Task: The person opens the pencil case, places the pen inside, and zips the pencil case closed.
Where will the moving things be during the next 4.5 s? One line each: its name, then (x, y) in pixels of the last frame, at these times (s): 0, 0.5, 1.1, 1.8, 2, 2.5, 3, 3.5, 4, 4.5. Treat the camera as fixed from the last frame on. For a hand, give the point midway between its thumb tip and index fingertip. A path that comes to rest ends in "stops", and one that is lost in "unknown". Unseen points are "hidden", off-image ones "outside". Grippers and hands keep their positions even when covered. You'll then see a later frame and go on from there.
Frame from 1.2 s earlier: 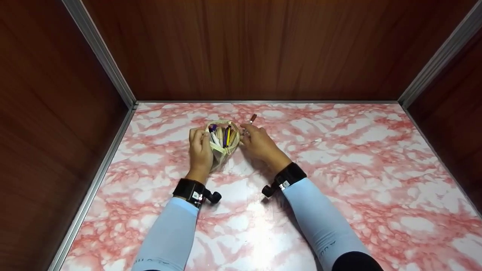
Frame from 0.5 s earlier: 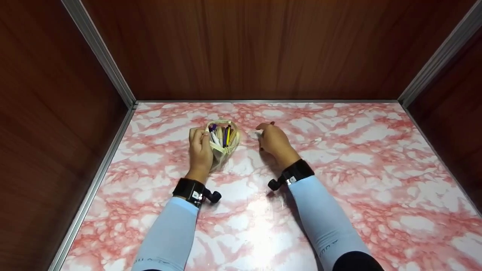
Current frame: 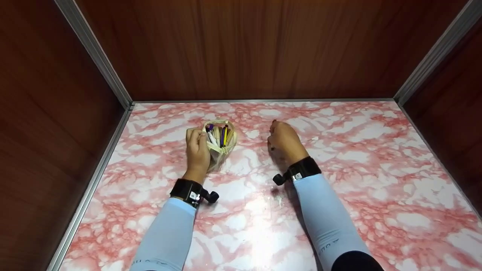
translucent pencil case with pale yellow zipper: (220, 145) (220, 144) (221, 144) (220, 145) (220, 145) (222, 144) (230, 140) (243, 139) stops
white pen with brown cap: (272, 129) (274, 128) (254, 124) (229, 137) (226, 138) hidden hidden hidden hidden hidden
left hand: (210, 133) (210, 133) (211, 134) (214, 133) (213, 133) (210, 133) (223, 132) (243, 140) (243, 147) (242, 140)
right hand: (276, 133) (277, 130) (256, 121) (230, 136) (227, 140) (241, 145) (246, 135) (256, 129) (257, 129) (254, 127)

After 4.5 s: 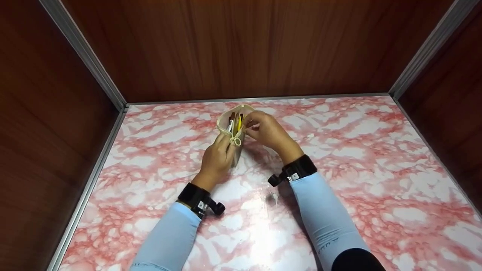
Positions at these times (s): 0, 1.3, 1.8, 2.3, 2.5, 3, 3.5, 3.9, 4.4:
translucent pencil case with pale yellow zipper: (236, 135) (233, 136) (234, 135) (238, 130) (242, 130) (248, 131) (250, 133) (252, 132) (266, 133)
left hand: (237, 140) (238, 143) (236, 146) (240, 149) (240, 151) (240, 151) (241, 151) (248, 151) (251, 158)
right hand: (248, 126) (239, 129) (240, 125) (246, 115) (250, 108) (263, 93) (267, 97) (260, 119) (277, 127)

